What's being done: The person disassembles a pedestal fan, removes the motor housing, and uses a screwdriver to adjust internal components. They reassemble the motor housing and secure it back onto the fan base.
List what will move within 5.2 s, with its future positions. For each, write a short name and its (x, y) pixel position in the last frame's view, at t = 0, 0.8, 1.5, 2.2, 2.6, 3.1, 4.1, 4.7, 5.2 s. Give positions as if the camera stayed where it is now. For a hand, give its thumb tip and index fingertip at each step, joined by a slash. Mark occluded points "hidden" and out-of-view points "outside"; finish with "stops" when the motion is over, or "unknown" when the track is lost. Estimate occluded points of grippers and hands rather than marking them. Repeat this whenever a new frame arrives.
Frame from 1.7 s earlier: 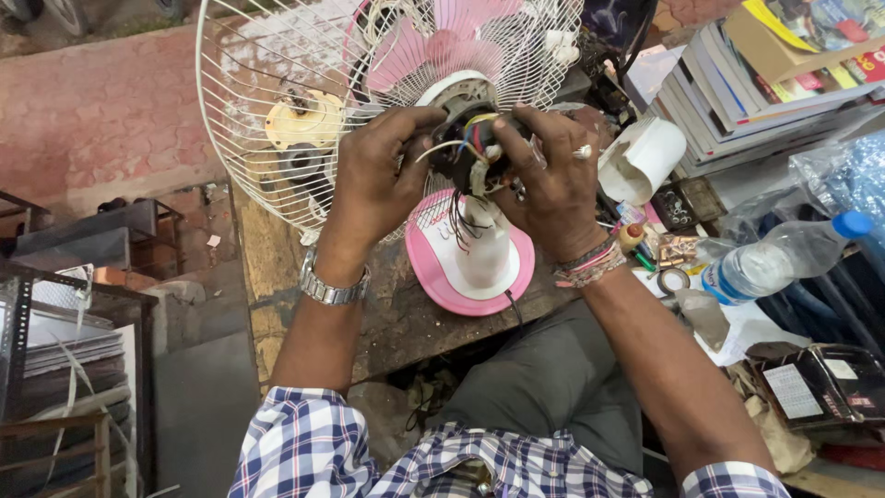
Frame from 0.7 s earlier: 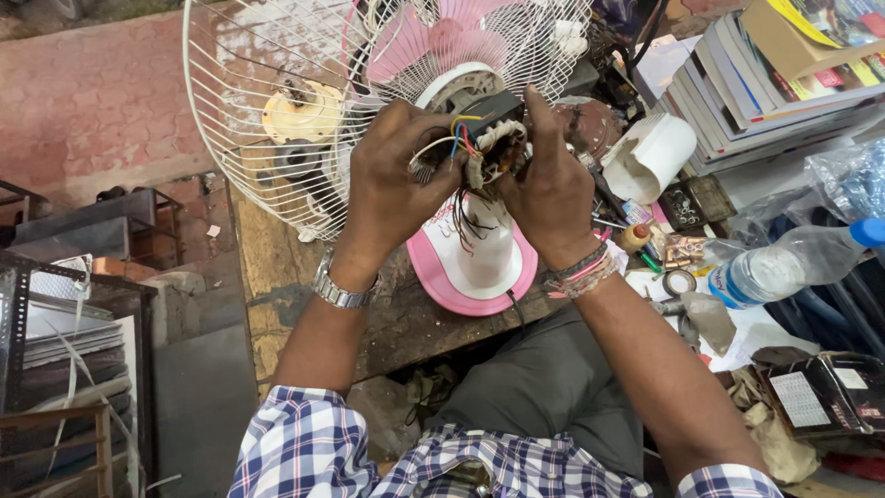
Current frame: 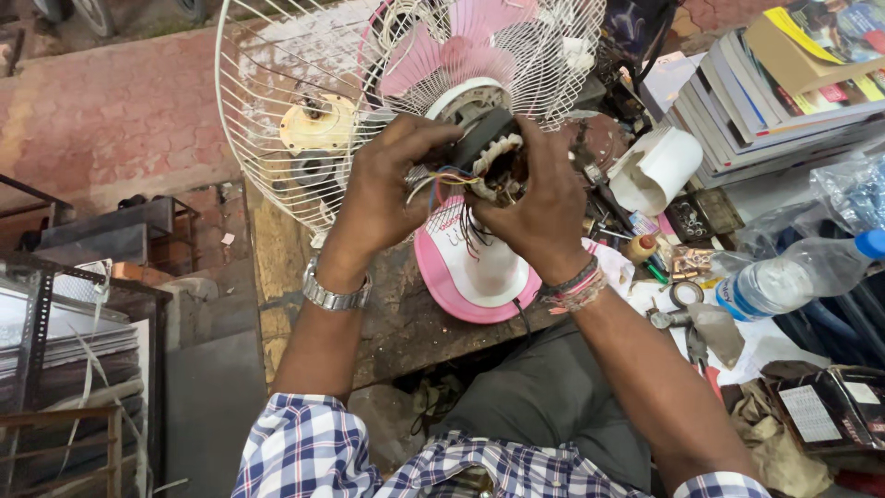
white wire-guard fan with pink base: (470, 109) (470, 109) (470, 109) (470, 109) (470, 109) (470, 109) (462, 131) (449, 137) (451, 147)
left hand: (451, 186)/(460, 128) (418, 155)/(440, 117) (424, 152)/(445, 117) (422, 154)/(444, 111) (433, 153)/(448, 118) (469, 162)/(449, 130) (96, 179)/(97, 134) (443, 148)/(445, 91) (459, 164)/(462, 109)
right hand: (468, 194)/(516, 119) (514, 184)/(482, 134) (512, 180)/(480, 133) (523, 178)/(482, 132) (520, 179)/(478, 134) (507, 194)/(547, 109) (478, 186)/(527, 105) (480, 191)/(517, 101) (488, 196)/(511, 93)

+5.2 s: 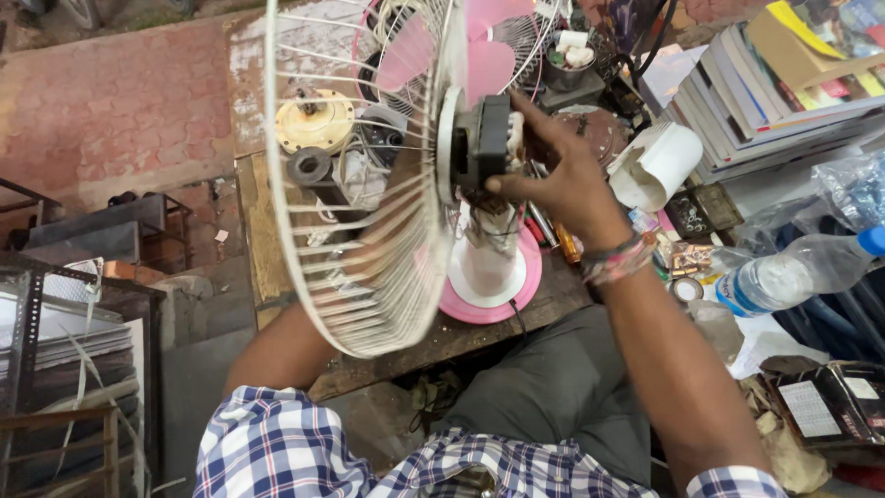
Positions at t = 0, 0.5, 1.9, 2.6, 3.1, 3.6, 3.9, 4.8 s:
fan motor stator with copper windings: (496, 142) (497, 148) (640, 203) (640, 280) (572, 297) (542, 300) (541, 303) (571, 266)
long screwdriver with amber handle: (560, 228) (560, 228) (560, 228) (560, 228) (560, 228) (569, 210) (560, 209) (697, 353)
left hand: (461, 161)/(464, 104) (457, 172)/(456, 117) (336, 270)/(307, 223) (604, 319)/(601, 225) (540, 290)/(577, 274) (514, 269)/(560, 276) (514, 269)/(555, 276) (545, 226)/(593, 245)
right hand: (490, 192)/(513, 88) (500, 194)/(512, 94) (691, 208)/(642, 175) (684, 284)/(624, 255) (594, 343)/(579, 320) (581, 258)/(585, 248) (566, 255)/(580, 241) (699, 390)/(716, 363)

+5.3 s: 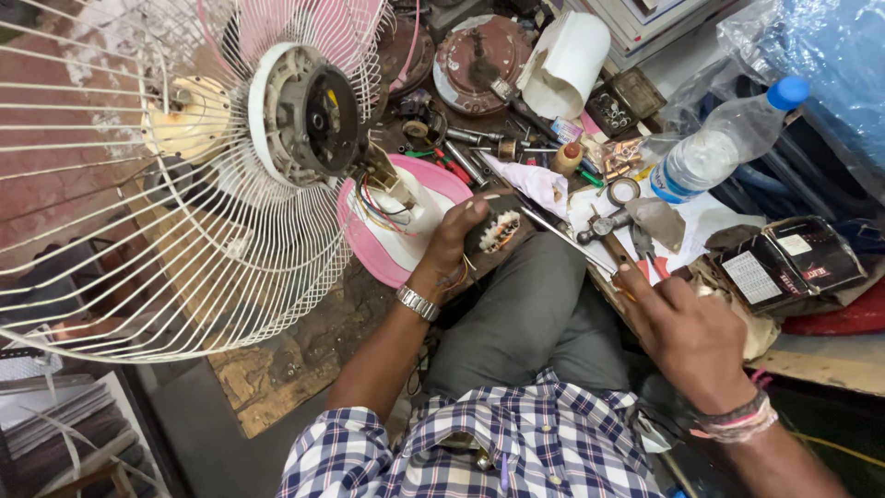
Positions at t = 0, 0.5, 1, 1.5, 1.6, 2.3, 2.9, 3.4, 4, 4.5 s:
fan motor stator with copper windings: (494, 225) (500, 236) (495, 233) (496, 234) (493, 235) (520, 218) (488, 187) (502, 195) (520, 204) (512, 193)
long screwdriver with amber handle: (614, 277) (608, 272) (595, 290) (597, 285) (590, 291) (642, 287) (624, 299) (613, 297) (585, 305) (599, 281)
left hand: (481, 203)/(509, 199) (494, 215)/(514, 202) (494, 234)/(514, 201) (485, 229)/(508, 202) (485, 226)/(507, 200) (515, 204)/(537, 185) (447, 150)/(508, 152) (476, 161)/(519, 159) (511, 189)/(536, 164) (495, 168)/(522, 158)
right hand: (630, 309)/(628, 273) (629, 304)/(619, 267) (614, 300)/(596, 281) (616, 299)/(601, 275) (615, 303)/(608, 270) (660, 307)/(646, 280) (642, 338)/(640, 302) (633, 341)/(619, 303) (590, 320)/(581, 290) (600, 307)/(594, 274)

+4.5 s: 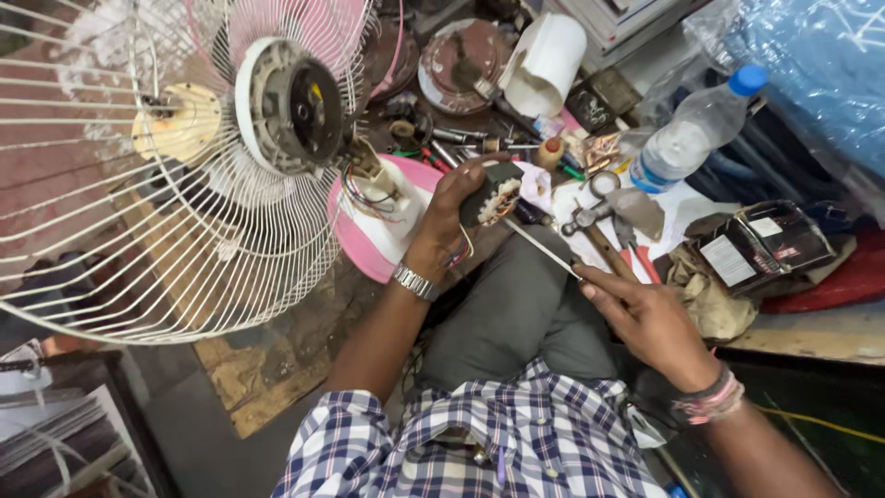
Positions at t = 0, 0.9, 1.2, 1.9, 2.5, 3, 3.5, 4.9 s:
fan motor stator with copper windings: (492, 195) (478, 189) (481, 192) (483, 197) (483, 201) (490, 223) (498, 229) (487, 208)
long screwdriver with amber handle: (577, 274) (561, 281) (555, 281) (536, 313) (548, 314) (558, 295) (543, 311) (548, 315)
left hand: (474, 172)/(501, 162) (445, 157)/(488, 155) (457, 162)/(485, 158) (475, 185)/(490, 164) (481, 202)/(488, 170) (490, 206)/(500, 191) (522, 247)/(513, 207) (489, 205)/(498, 176)
right hand: (581, 300)/(574, 269) (577, 313)/(569, 281) (573, 317)/(564, 286) (556, 319)/(537, 284) (562, 337)/(549, 296) (580, 327)/(558, 293) (557, 338)/(537, 308) (571, 325)/(553, 298)

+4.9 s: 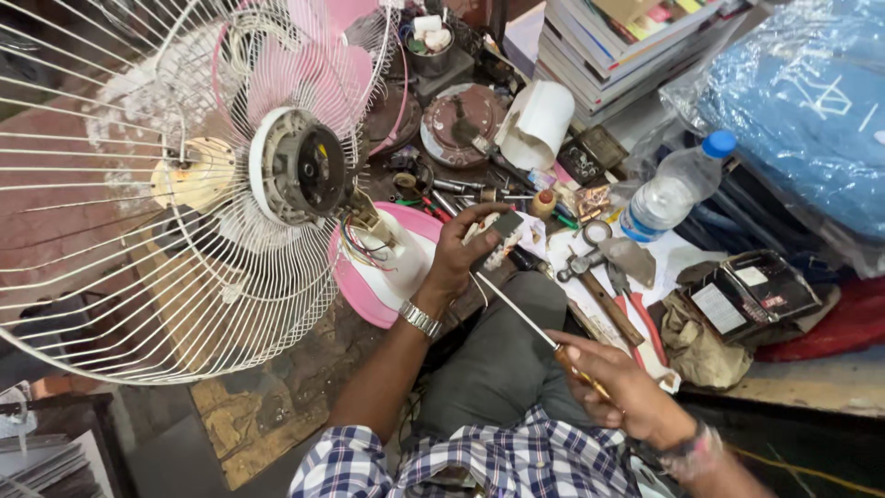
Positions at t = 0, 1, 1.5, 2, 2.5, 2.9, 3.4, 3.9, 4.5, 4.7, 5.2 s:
fan motor stator with copper windings: (495, 239) (494, 244) (499, 245) (498, 232) (487, 231) (494, 231) (509, 239) (517, 235) (490, 215) (491, 217) (513, 237)
long screwdriver with amber handle: (553, 346) (547, 348) (584, 327) (638, 350) (607, 332) (597, 319) (605, 309) (600, 321) (571, 322) (568, 320) (552, 336)
left hand: (496, 236)/(506, 210) (492, 234)/(502, 215) (493, 229)/(501, 216) (472, 210)/(503, 212) (452, 214)/(499, 214) (462, 216)/(508, 219) (490, 222)/(514, 217) (498, 219)/(506, 215) (455, 201)/(504, 209) (457, 203)/(505, 210) (487, 220)/(516, 212)
right hand: (575, 356)/(558, 329) (555, 361)/(538, 333) (602, 369)/(586, 325) (651, 377)/(646, 342) (613, 359)/(615, 321) (603, 342)/(603, 308) (611, 337)/(612, 303) (620, 342)/(622, 312) (578, 355)/(576, 319) (575, 352)/(573, 317) (557, 347)/(548, 325)

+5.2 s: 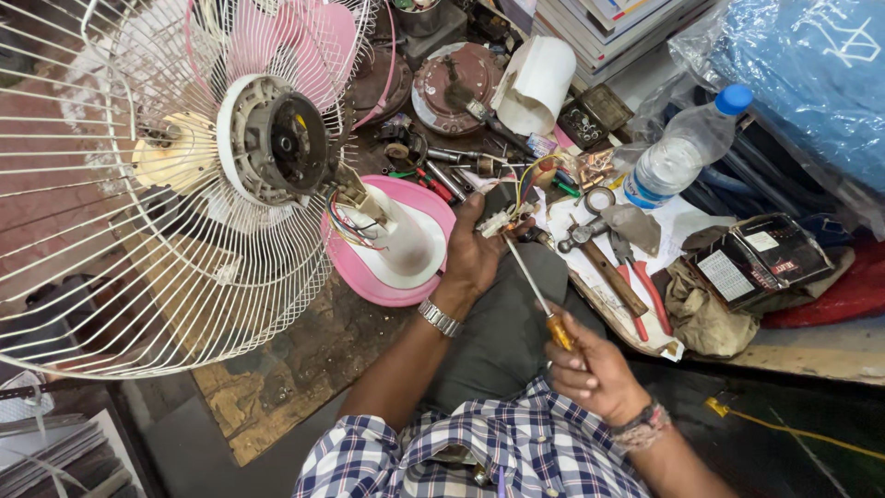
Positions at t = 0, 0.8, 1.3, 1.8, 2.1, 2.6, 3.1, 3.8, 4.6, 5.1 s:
fan motor stator with copper windings: (503, 212) (470, 187) (488, 197) (496, 208) (487, 207) (471, 204) (483, 219) (489, 218) (493, 219) (504, 231)
long screwdriver with amber handle: (548, 311) (566, 320) (543, 305) (538, 311) (550, 284) (564, 329) (572, 276) (572, 289) (612, 294) (611, 275)
left hand: (475, 195)/(506, 185) (440, 178)/(480, 176) (461, 187)/(493, 186) (477, 206)/(486, 188) (474, 202)/(480, 188) (446, 194)/(465, 188) (464, 206)/(479, 202) (476, 213)/(476, 197) (511, 239)/(476, 196) (515, 256)/(493, 214)
right hand: (553, 323)/(543, 300) (573, 346)/(569, 308) (547, 328)/(543, 293) (550, 327)/(538, 304) (554, 323)/(546, 291) (575, 345)/(565, 313) (581, 306)/(578, 273) (582, 317)/(576, 288) (628, 330)/(625, 294) (623, 311)/(615, 273)

